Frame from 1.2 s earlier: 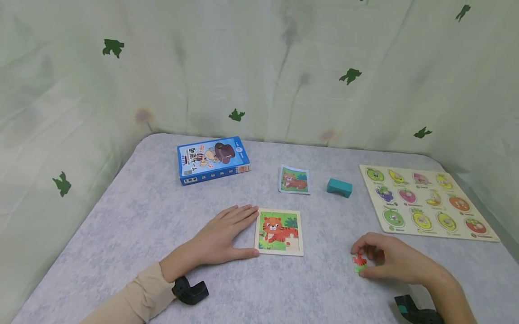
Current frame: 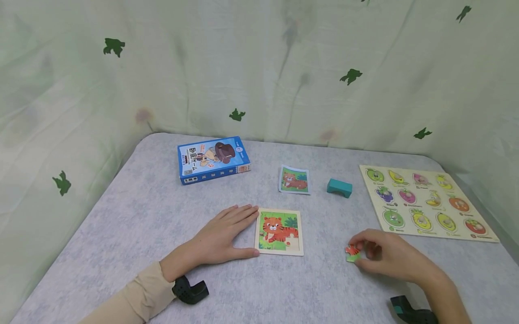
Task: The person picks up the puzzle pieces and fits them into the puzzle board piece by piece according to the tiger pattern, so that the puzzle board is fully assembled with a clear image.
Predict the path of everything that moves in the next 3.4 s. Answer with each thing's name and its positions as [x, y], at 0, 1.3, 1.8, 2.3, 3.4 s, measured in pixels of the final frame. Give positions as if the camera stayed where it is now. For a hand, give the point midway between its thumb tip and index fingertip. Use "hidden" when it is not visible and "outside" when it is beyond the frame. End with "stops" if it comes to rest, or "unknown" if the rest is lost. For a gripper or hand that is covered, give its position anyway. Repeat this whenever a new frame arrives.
red and green jigsaw piece: [353, 254] [329, 234] [318, 227] [307, 231] hidden
right hand: [344, 254] [322, 234] [312, 228] [300, 234] unknown

